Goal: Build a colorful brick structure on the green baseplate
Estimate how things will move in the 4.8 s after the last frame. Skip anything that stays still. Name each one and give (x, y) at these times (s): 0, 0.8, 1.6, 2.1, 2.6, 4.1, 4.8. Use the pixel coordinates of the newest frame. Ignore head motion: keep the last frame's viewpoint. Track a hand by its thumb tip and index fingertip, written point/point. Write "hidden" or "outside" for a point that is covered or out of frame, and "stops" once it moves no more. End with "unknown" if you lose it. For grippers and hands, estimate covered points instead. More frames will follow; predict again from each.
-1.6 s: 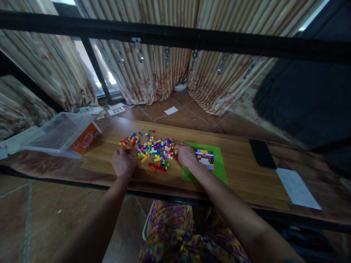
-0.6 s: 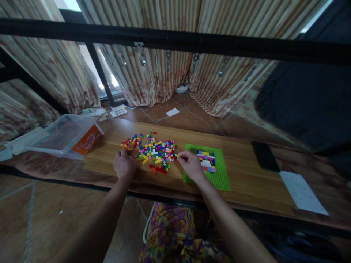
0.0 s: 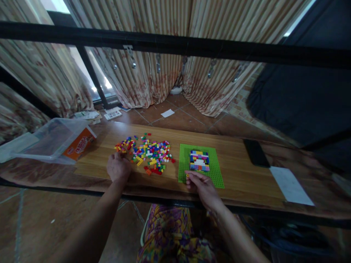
small orange-yellow brick: (188, 175) (195, 158) (195, 158) hidden hidden hidden hidden
right hand: (189, 174)/(186, 172) (197, 161)/(193, 160) (198, 161)/(192, 161) (197, 160)/(192, 159) (196, 160)/(191, 160) (196, 170)/(193, 161) (168, 172)/(164, 169)

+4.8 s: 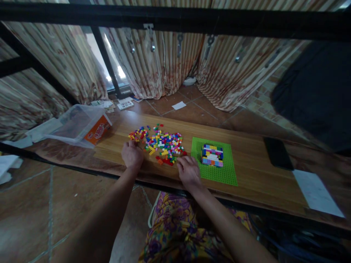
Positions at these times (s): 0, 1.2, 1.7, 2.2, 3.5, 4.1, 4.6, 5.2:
right hand: (179, 163)/(175, 160) (180, 154)/(176, 151) (179, 156)/(175, 155) (181, 154)/(175, 147) (178, 146)/(175, 147) (176, 153)/(175, 152) (181, 151)/(179, 149) (174, 149)/(171, 150)

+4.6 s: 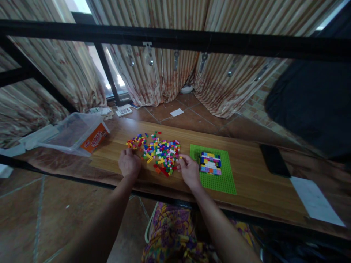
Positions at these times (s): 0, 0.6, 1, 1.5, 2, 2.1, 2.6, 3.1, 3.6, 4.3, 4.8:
small yellow brick: hidden hidden hidden hidden hidden hidden (168, 165) (223, 160) (215, 159) stops
right hand: (179, 159)/(177, 157) (172, 157)/(169, 158) (159, 159)/(162, 161) (162, 158)/(158, 159) (159, 160)/(156, 161) (158, 160)/(156, 161) (170, 167)/(167, 167) (227, 161)/(220, 160) (217, 161)/(210, 154) (225, 159)/(224, 151) (216, 159)/(216, 156)

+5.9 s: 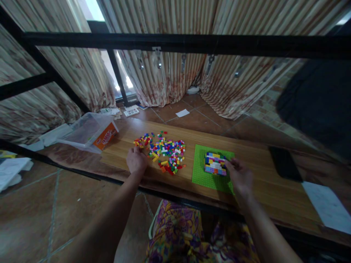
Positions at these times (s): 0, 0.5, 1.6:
right hand: (225, 160)/(227, 158) (182, 163)/(177, 162) (208, 171)/(209, 169)

